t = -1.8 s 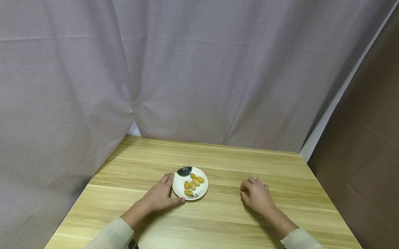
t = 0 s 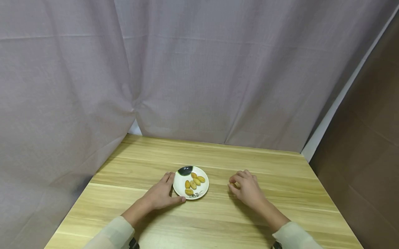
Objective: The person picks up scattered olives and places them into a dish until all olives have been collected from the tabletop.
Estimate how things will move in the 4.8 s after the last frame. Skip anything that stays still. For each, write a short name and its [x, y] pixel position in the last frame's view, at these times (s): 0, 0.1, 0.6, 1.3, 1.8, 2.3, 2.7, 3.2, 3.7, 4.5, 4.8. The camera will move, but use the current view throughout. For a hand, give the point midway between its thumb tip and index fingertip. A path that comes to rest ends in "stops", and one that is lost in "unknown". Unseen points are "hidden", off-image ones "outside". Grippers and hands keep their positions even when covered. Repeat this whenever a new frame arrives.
yellow olive: [236, 185] [235, 185] [229, 182] [221, 181] [213, 182] [206, 184] [203, 185] [202, 186] stops
right hand: [235, 185] [234, 184] [227, 183] [220, 181] [212, 183] [206, 186] stops

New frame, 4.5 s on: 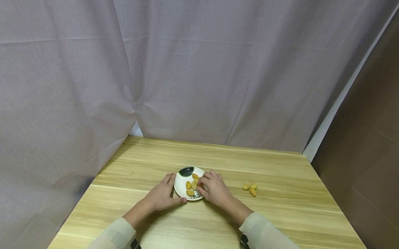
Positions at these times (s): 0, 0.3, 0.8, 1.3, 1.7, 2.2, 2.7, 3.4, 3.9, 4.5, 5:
yellow olive: [246, 187] [246, 187] [246, 187] [246, 187] [246, 187] [246, 187] [246, 187] [246, 187] [246, 187] [243, 186] [238, 184]
right hand: [204, 187] [206, 186] [215, 184] [226, 183] [236, 184] [243, 186] [250, 185] [254, 186] [252, 186] [248, 187] [243, 184]

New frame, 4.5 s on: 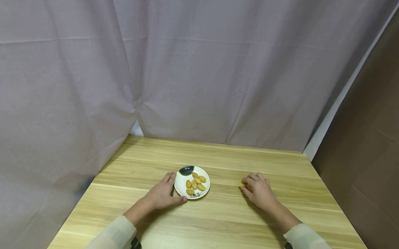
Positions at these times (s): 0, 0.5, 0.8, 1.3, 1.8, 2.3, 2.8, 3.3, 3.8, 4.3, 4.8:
yellow olive: [243, 185] [238, 183] [235, 181] [229, 179] [224, 177] [219, 176] [212, 176] [208, 175] [204, 174] [202, 173] [201, 172]
right hand: [248, 186] [243, 183] [240, 182] [234, 180] [229, 178] [224, 177] [218, 176] [213, 176] [210, 175] [207, 173] [205, 171]

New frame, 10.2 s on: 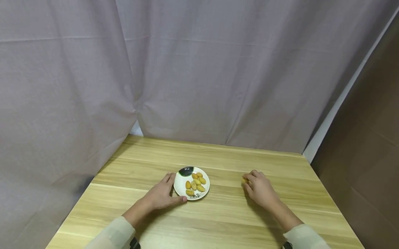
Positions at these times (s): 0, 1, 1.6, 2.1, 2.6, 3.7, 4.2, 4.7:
yellow olive: [245, 181] [226, 179] [216, 179] [210, 178] [206, 178] [193, 178] [189, 178] [188, 178]
right hand: [250, 180] [232, 179] [222, 178] [215, 178] [211, 178] [198, 178] [194, 177] [194, 177]

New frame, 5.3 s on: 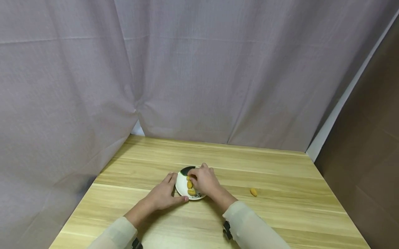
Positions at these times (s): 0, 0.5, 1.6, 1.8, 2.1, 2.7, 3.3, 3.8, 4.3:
yellow olive: [254, 192] [254, 192] [254, 192] [254, 191] [254, 191] [254, 191] [250, 189] [237, 182] [214, 180]
right hand: [196, 177] [196, 177] [221, 179] [230, 180] [243, 183] [259, 191] [257, 191] [241, 183] [220, 180]

